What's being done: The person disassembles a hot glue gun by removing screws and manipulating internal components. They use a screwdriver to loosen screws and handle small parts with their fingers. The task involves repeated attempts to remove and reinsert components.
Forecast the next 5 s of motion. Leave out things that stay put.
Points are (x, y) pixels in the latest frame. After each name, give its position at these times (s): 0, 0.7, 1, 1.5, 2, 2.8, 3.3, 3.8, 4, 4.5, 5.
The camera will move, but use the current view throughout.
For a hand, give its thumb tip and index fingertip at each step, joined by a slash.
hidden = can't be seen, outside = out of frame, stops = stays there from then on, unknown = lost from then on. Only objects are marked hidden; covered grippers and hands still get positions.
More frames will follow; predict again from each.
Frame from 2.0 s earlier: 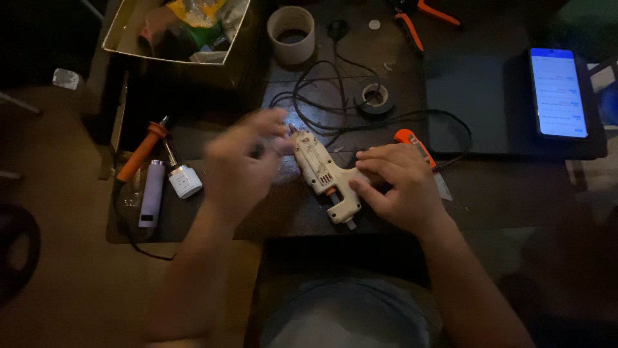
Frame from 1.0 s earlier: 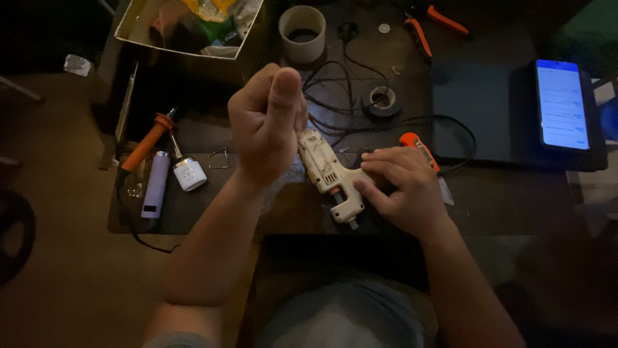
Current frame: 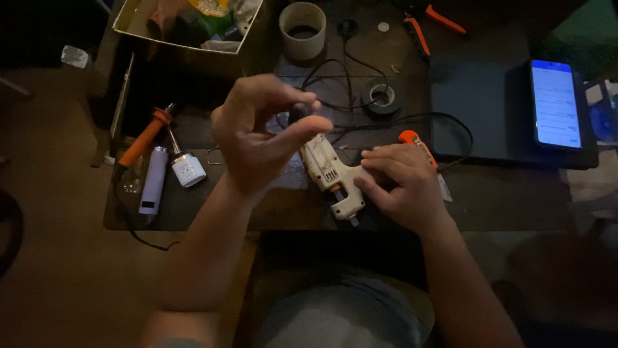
black-handled screwdriver: (300, 114) (307, 121) (311, 113) (288, 101) hidden hidden hidden hidden hidden hidden hidden
white hot glue gun: (335, 175) (334, 174) (328, 178) (333, 179) (325, 180) (324, 180) (321, 178) (335, 183) stops
left hand: (324, 124)/(293, 99) (300, 82)/(309, 98) (301, 66)/(312, 97) (334, 90)/(311, 77) (340, 68)/(342, 92) (345, 103)/(321, 125) (358, 96)/(328, 114) (361, 93)/(327, 131) (350, 106)/(325, 136) (349, 96)/(309, 128) (368, 89)/(329, 118)
right hand: (356, 180)/(366, 163) (355, 180)/(364, 164) (305, 148)/(301, 129) (299, 142)/(304, 135) (299, 144)/(302, 143) (302, 142)/(297, 135) (302, 135)/(303, 129) (302, 140)/(306, 140) (300, 151)/(298, 143) stops

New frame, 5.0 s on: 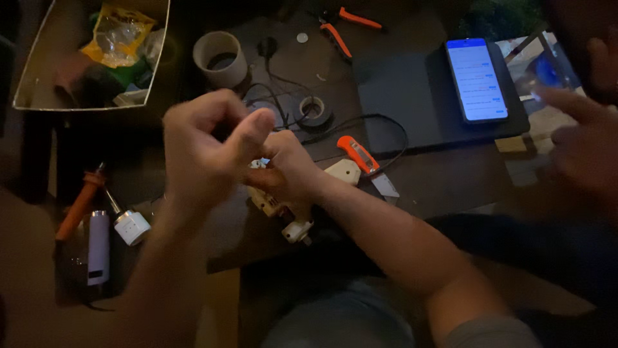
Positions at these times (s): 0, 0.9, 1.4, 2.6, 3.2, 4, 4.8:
black-handled screwdriver: hidden hidden hidden hidden (379, 151) (307, 87) (263, 130)
left hand: (265, 116)/(244, 148) (247, 145)/(227, 170) (240, 143)/(213, 168) (243, 124)/(239, 141) (216, 103)/(219, 106) (228, 140)/(222, 129) (237, 176)/(233, 140)
right hand: (235, 176)/(238, 169) (232, 179)/(230, 168) (233, 176)/(230, 172) (236, 170)/(239, 163) (375, 174)/(362, 158) (296, 118)/(292, 102) (251, 151)/(255, 145)

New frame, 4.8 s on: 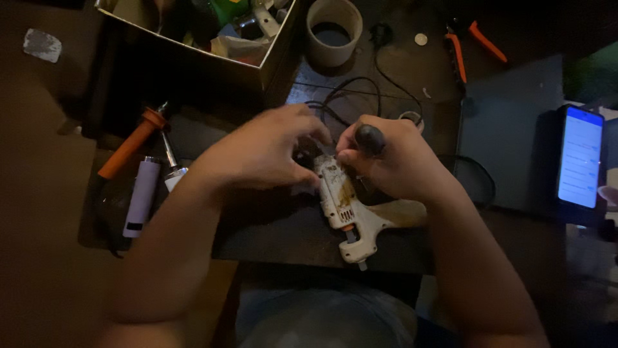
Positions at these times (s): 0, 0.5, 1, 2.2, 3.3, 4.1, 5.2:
black-handled screwdriver: (367, 141) (363, 126) (456, 102) (385, 145) (380, 155) (381, 152) (393, 149)
white hot glue gun: (350, 211) (358, 217) (362, 219) (358, 223) stops
left hand: (321, 180)/(328, 137) (331, 191)/(348, 153) (335, 188)/(349, 144) (353, 170)/(351, 160) (338, 198)/(345, 164) (337, 197)/(345, 163) (337, 199)/(347, 158)
right hand: (343, 159)/(350, 153) (347, 167)/(356, 159) (431, 110)/(410, 94) (357, 164)/(390, 117) (353, 174)/(382, 129) (362, 175)/(389, 140) (366, 170)/(397, 130)

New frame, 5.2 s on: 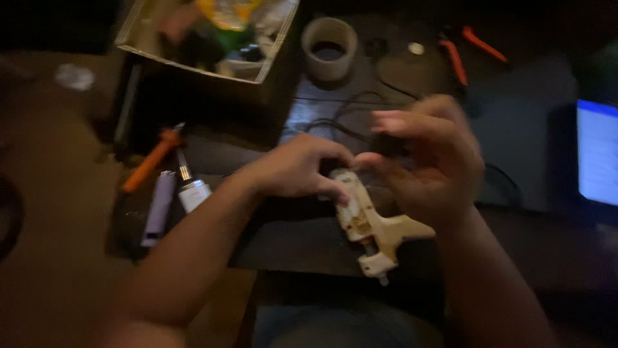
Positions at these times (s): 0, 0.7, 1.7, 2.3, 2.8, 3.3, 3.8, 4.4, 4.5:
black-handled screwdriver: (384, 145) (374, 150) (368, 155) (368, 152) (365, 155) (388, 144) (371, 149) (605, 123) (521, 129)
right hand: (364, 167)/(385, 127) (361, 170)/(375, 130) (370, 174)/(371, 137) (358, 169)/(369, 132) (362, 168)/(366, 134) (387, 159)/(399, 121) (362, 166)/(374, 127) outside (546, 140)/(592, 109)

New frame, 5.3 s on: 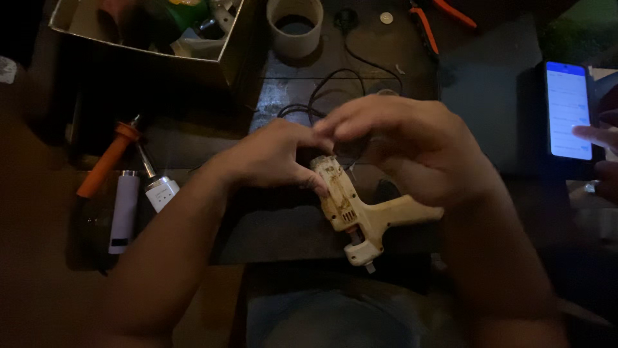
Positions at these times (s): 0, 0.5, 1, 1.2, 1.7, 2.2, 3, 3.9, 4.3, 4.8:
black-handled screwdriver: (351, 147) (355, 144) (370, 123) (339, 159) (333, 154) (330, 181) (400, 179) (393, 197) (390, 212) (365, 224)
left hand: (323, 194)/(331, 153) (325, 194)/(332, 153) (316, 199)/(337, 155) (314, 196)/(333, 158) (315, 194)/(328, 163) (316, 196)/(327, 166) (315, 197)/(341, 161) stops
right hand: (379, 157)/(348, 138) (349, 164)/(356, 129) (376, 140)/(372, 96) (347, 180)/(340, 130) (333, 178)/(327, 130) (327, 180)/(313, 157) (411, 183)/(417, 151) (404, 201)/(403, 180) (397, 215)/(399, 198) (375, 231)/(369, 205)

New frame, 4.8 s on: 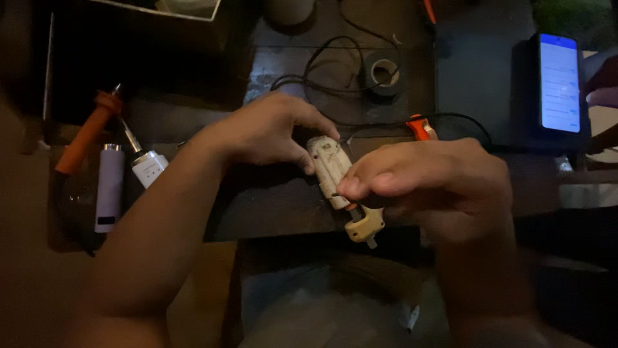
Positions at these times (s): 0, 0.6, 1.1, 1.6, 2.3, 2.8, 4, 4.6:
black-handled screwdriver: (373, 200) (376, 227) (450, 216) (481, 211) (457, 227) (523, 192) (501, 177) (459, 237)
white hot glue gun: (340, 188) (339, 178) (359, 191) (357, 192) (358, 193) (356, 192) (358, 186) (361, 187)
right hand: (381, 208)/(379, 180) (368, 253)/(384, 214) (451, 236)/(479, 197) (489, 231)/(505, 197) (444, 249)/(472, 215) (546, 202)/(588, 166) (510, 190)/(541, 163) (462, 256)/(481, 217)

